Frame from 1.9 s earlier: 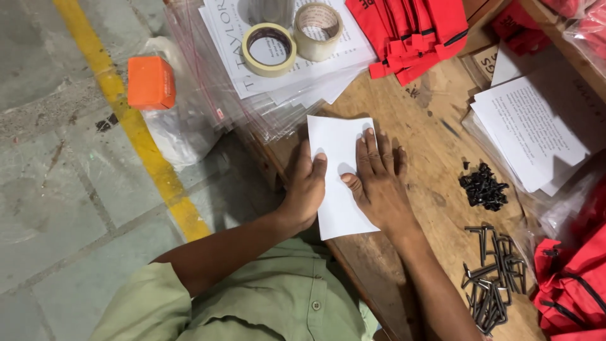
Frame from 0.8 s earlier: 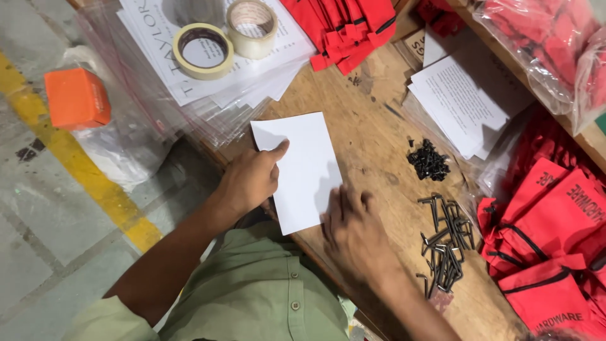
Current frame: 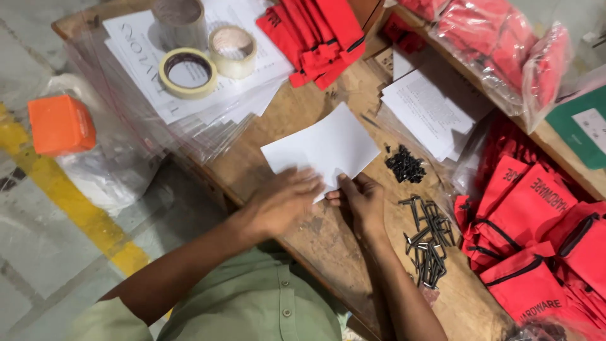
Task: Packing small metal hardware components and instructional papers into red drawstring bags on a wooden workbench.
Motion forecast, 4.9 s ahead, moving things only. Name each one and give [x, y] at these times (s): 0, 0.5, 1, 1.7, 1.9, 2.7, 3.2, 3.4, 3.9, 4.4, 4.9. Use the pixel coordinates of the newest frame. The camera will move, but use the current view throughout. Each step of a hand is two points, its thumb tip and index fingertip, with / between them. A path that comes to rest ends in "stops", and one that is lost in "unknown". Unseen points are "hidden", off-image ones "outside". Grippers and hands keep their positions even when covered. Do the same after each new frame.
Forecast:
folded white instruction sheet: [322, 153] [316, 157] [316, 156] [316, 156] [316, 157] [313, 160] [314, 160] [312, 161] [316, 167] [313, 163] [306, 190]
left hand: [308, 197]/[319, 171] [311, 212]/[308, 201] [312, 209]/[310, 196] [313, 210]/[310, 194] [314, 209]/[310, 196] [320, 210]/[314, 200] [312, 207]/[318, 205] [308, 212]/[326, 207] [315, 157]/[297, 154] [314, 156]/[299, 155] [294, 159]/[326, 145]
right hand: [345, 174]/[338, 175] [343, 193]/[329, 169] [342, 199]/[319, 173] [339, 201]/[316, 176] [338, 200]/[316, 176] [356, 199]/[356, 187] [358, 202]/[360, 194] [355, 197]/[358, 186] [349, 194]/[353, 189] [327, 181]/[336, 164] [316, 172]/[322, 164]

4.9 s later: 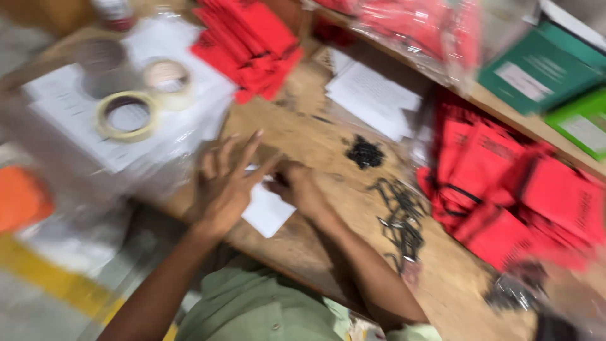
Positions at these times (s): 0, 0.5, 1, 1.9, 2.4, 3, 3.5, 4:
folded white instruction sheet: [266, 204] [278, 181] [183, 132] [337, 183] [305, 199] [304, 211] [308, 205] [302, 199]
red HARDWARE zip pouch: [485, 170] [494, 161] [270, 143] [246, 165] [247, 163] [268, 156] [269, 172] [274, 183]
left hand: [244, 178]/[270, 155] [245, 171]/[252, 165] [175, 156]/[162, 146] [282, 186]/[267, 152] [279, 183]/[273, 183] [299, 175]/[300, 168] [299, 196]/[306, 185] [303, 189]/[310, 179]
right hand: [272, 183]/[276, 173] [465, 168]/[488, 169] [286, 176]/[283, 153] [347, 186]/[351, 173] [313, 205]/[324, 183] [303, 211]/[300, 202] [299, 216]/[294, 216] [303, 204]/[315, 199]

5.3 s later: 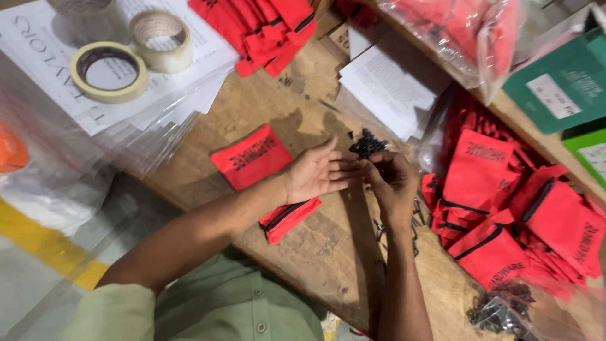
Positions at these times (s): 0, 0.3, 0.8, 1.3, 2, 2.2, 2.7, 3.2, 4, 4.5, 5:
handful of small black screws: hidden [331, 170] [328, 169] [330, 167] [331, 169] [330, 167] [324, 159] [326, 160] [332, 171] stops
left hand: [331, 136]/[355, 157] [324, 136]/[352, 159] [313, 130]/[348, 156] [313, 130]/[348, 153] [336, 152]/[349, 150] [323, 136]/[347, 147] [314, 136]/[335, 134] [325, 142]/[339, 134] [319, 134]/[350, 151] [315, 132]/[345, 151] [311, 130]/[347, 147]
right hand: [368, 165]/[370, 161] [366, 163]/[367, 154] [356, 166]/[354, 157] [360, 169]/[359, 162] [365, 163]/[367, 159] [366, 166]/[365, 159] [360, 178]/[355, 168] [362, 166]/[361, 159] [352, 160]/[349, 153] [337, 165]/[333, 155] [349, 178]/[341, 172]

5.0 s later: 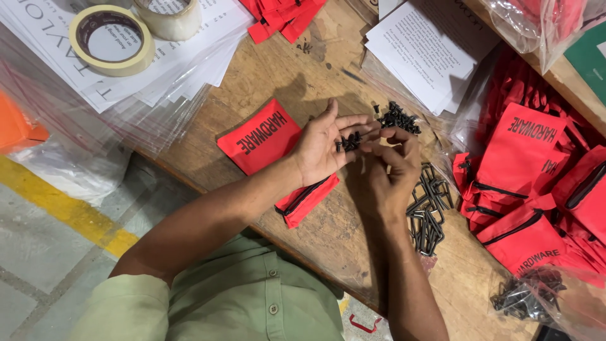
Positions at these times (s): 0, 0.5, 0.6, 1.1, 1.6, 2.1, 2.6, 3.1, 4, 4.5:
red HARDWARE zip pouch: [276, 161] [276, 161] [276, 161] [276, 161] [280, 164] [295, 179] [327, 182] [322, 173] [329, 186] [325, 184]
handful of small black screws: [348, 142] [348, 141] [349, 142] [366, 174] [343, 213] hidden hidden hidden hidden hidden
black Allen key: hidden hidden hidden [406, 267] [406, 267] [406, 267] [406, 267] [399, 258] [380, 225] hidden
left hand: [330, 99]/[369, 119] [329, 99]/[369, 118] [330, 100]/[370, 117] [368, 139]/[393, 123] [300, 197]/[297, 182] [320, 205]/[317, 197] [312, 188]/[314, 182] [314, 175]/[316, 168] [320, 182]/[321, 172] [319, 174]/[321, 169]
right hand: [370, 154]/[362, 147] [366, 166]/[353, 149] [369, 157]/[362, 142] [384, 154]/[362, 136] [385, 197]/[338, 186] [366, 177]/[316, 178] [387, 175]/[314, 166] [417, 268]/[423, 260] [398, 240]/[401, 241] [350, 197]/[357, 182]

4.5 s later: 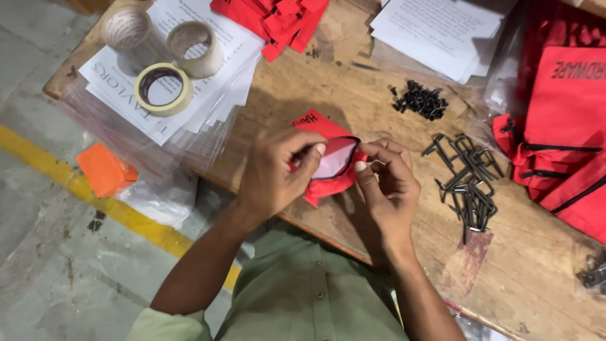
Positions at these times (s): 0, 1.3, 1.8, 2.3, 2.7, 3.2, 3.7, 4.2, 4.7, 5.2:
red HARDWARE zip pouch: [325, 154] [300, 154] [301, 153] [300, 157] [306, 164] outside outside stops
white Swoon instruction sheet: [436, 33] [436, 33] [436, 33] [436, 33] [436, 33] [436, 33] [436, 33] [436, 33] [436, 33] [427, 3]
left hand: [319, 147]/[319, 141] [304, 193]/[303, 185] [307, 191]/[299, 175] [311, 205]/[309, 201] [304, 200]/[304, 202] [304, 203]/[297, 205] [302, 186]/[300, 184] [309, 186]/[313, 186] [322, 180]/[315, 165] [317, 171]/[313, 152]
right hand: [357, 164]/[360, 148] [308, 206]/[317, 191] [314, 203]/[314, 191] [337, 180]/[338, 185] [349, 164]/[360, 138] outside [283, 35]/[279, 31] [431, 338]/[443, 340] [398, 199]/[375, 180] [384, 24]/outside

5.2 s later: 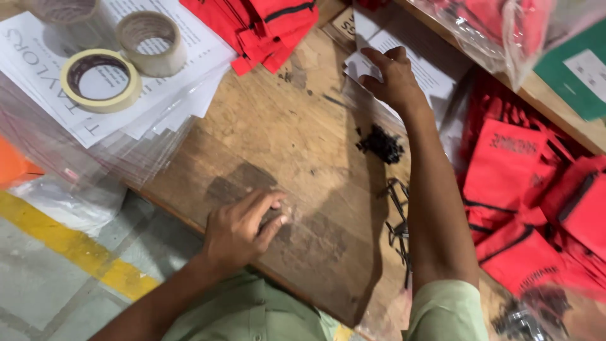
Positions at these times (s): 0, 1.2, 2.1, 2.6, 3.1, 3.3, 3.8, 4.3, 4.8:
white Swoon instruction sheet: [402, 71] [260, 163] [285, 191] [274, 179] [268, 207] [245, 191] [242, 199] stops
left hand: [283, 217]/[282, 197] [283, 229]/[261, 177] [201, 213]/[220, 171] [218, 181]/[210, 141] [246, 182]/[197, 144] [229, 169]/[231, 149] [215, 170]/[229, 157] stops
right hand: [364, 79]/[365, 49] [226, 204]/[205, 175] [323, 161]/[331, 115] unknown

